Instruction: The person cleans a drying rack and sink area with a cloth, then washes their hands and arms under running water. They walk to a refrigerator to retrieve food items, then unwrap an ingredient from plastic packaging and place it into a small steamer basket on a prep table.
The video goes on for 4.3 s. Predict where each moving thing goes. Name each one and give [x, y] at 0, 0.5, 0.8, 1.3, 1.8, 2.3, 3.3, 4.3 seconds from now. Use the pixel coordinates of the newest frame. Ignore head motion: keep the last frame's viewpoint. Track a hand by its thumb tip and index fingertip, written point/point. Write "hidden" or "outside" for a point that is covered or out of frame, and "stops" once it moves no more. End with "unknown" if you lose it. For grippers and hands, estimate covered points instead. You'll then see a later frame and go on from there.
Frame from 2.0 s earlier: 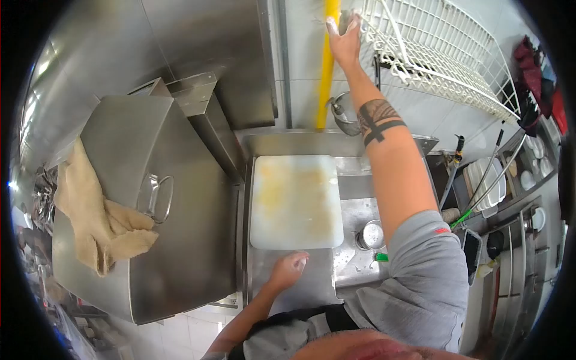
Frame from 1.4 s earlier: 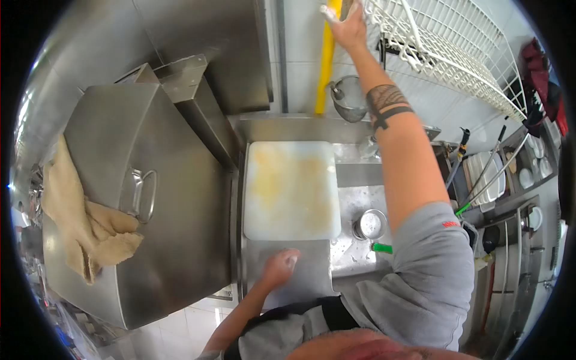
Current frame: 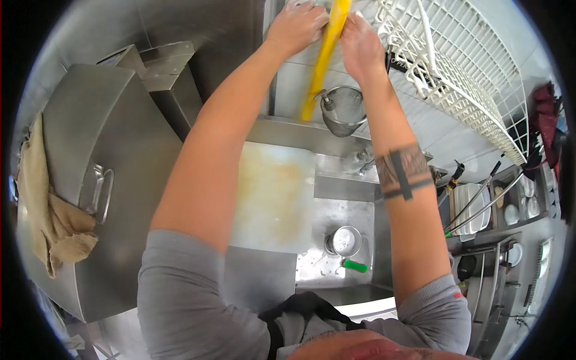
soapy grey scrubbing cloth: [311, 11] [301, 47] [294, 37] [304, 53] [302, 66] [286, 63] [334, 241] hidden
left hand: [320, 27]/[325, 17] [296, 60]/[304, 53] [292, 48]/[300, 39] [296, 60]/[307, 52] [294, 70]/[303, 61] [287, 69]/[296, 61] [312, 265]/[314, 253] [307, 263]/[305, 262]
right hand: [357, 16]/[339, 16] [356, 210]/[347, 205] [360, 252]/[352, 250] [346, 255]/[340, 254] [338, 261]/[334, 259] [328, 273]/[327, 268] [342, 243]/[340, 232] [443, 97]/[448, 86]

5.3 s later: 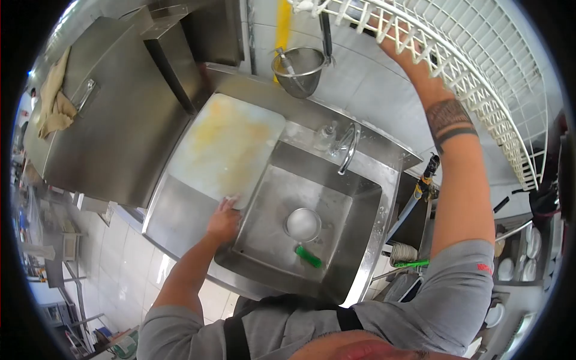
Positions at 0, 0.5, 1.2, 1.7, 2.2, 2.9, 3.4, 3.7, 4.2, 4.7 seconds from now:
soapy grey scrubbing cloth: hidden [454, 101] [433, 98] [338, 247] [306, 225] stops
left hand: [237, 219]/[238, 219] [238, 219]/[238, 219] [238, 217]/[239, 216] [237, 218]/[240, 216] [237, 224]/[237, 220] [332, 164]/[339, 168] [327, 156]/[339, 160] [344, 162]/[342, 165] [326, 178]/[340, 183] [331, 183]/[343, 194]
right hand: [389, 28]/[382, 18] [451, 119]/[452, 109] [441, 107]/[433, 95] [341, 252]/[345, 243] [357, 150]/[350, 145] [334, 155]/[328, 152] [323, 154]/[325, 152] [293, 192]/[289, 188] [318, 143]/[317, 145] [319, 149]/[313, 151]

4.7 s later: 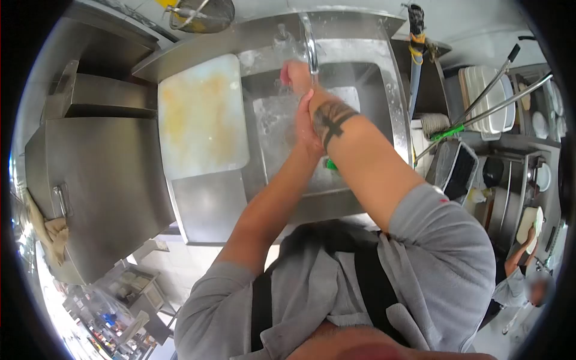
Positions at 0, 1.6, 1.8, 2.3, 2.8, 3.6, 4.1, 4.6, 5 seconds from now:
left hand: [311, 89]/[331, 93] [312, 80]/[309, 84] [324, 93]/[324, 90] [299, 82]/[319, 82] [299, 80]/[320, 81] [323, 98]/[323, 94] [310, 65]/[315, 70] [312, 106]/[337, 107] [305, 75]/[309, 76]
right hand: [285, 60]/[281, 65] [292, 76]/[285, 78] [271, 135]/[268, 139] [285, 72]/[287, 77] [279, 64]/[275, 69] [284, 105]/[284, 111] [284, 100]/[281, 98] [278, 75]/[282, 77] [289, 78]/[285, 79]

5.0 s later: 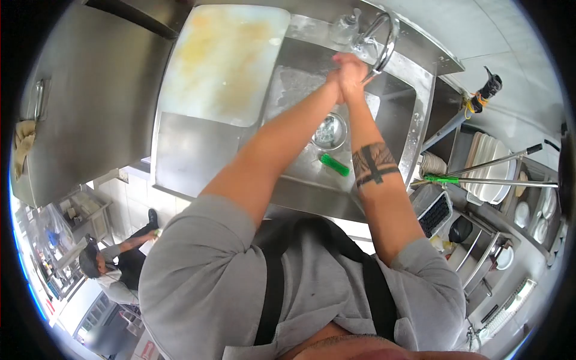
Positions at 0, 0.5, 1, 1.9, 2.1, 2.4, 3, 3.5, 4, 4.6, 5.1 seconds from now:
left hand: [351, 67]/[353, 70] [346, 109]/[344, 107] [352, 64]/[353, 69] [358, 86]/[367, 96] [350, 57]/[359, 64] [386, 71]/[384, 67] [277, 189]/[274, 177] [208, 250]/[208, 248] [194, 264]/[196, 262] [175, 287]/[179, 287] [184, 296]/[185, 294]
right hand: [336, 62]/[331, 61] [304, 100]/[302, 107] [309, 106]/[297, 99] [332, 54]/[328, 57] [352, 55]/[346, 52] [379, 55]/[376, 58] [340, 167]/[337, 165] [311, 183]/[310, 179] [208, 227]/[211, 223] [179, 202]/[182, 199] [95, 261]/[97, 258]

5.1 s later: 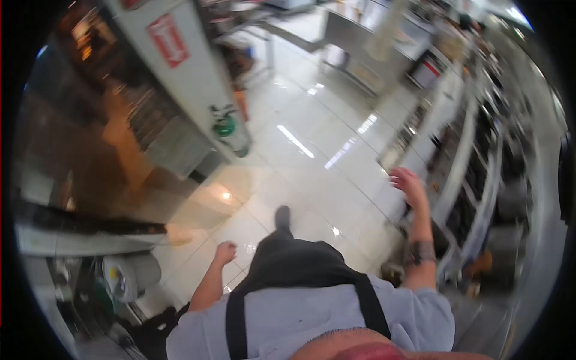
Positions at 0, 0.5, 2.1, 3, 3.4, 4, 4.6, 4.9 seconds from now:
left hand: [236, 246]/[236, 245] [264, 99]/[263, 102] outside [291, 6]/[293, 8] [280, 6]/[277, 8] outside outside outside
right hand: [401, 171]/[396, 169] [387, 106]/[385, 106] outside outside outside/[322, 2] [334, 13]/[335, 15] [349, 5]/[349, 6] outside

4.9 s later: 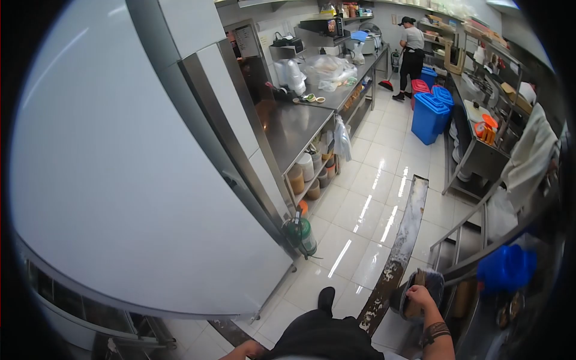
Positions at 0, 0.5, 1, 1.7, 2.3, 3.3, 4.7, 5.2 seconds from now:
left hand: [261, 348]/[264, 344] [295, 249]/[294, 250] [314, 245]/[310, 249] [348, 190]/[344, 190] [389, 342]/[390, 342] outside [135, 324]/[139, 327] [102, 242]/[105, 244]
right hand: [407, 293]/[408, 294] [395, 290]/[393, 290] [380, 199]/[379, 208] [348, 187]/[352, 193] [337, 220]/[339, 221] outside [143, 278]/[147, 280] [112, 240]/[115, 240]

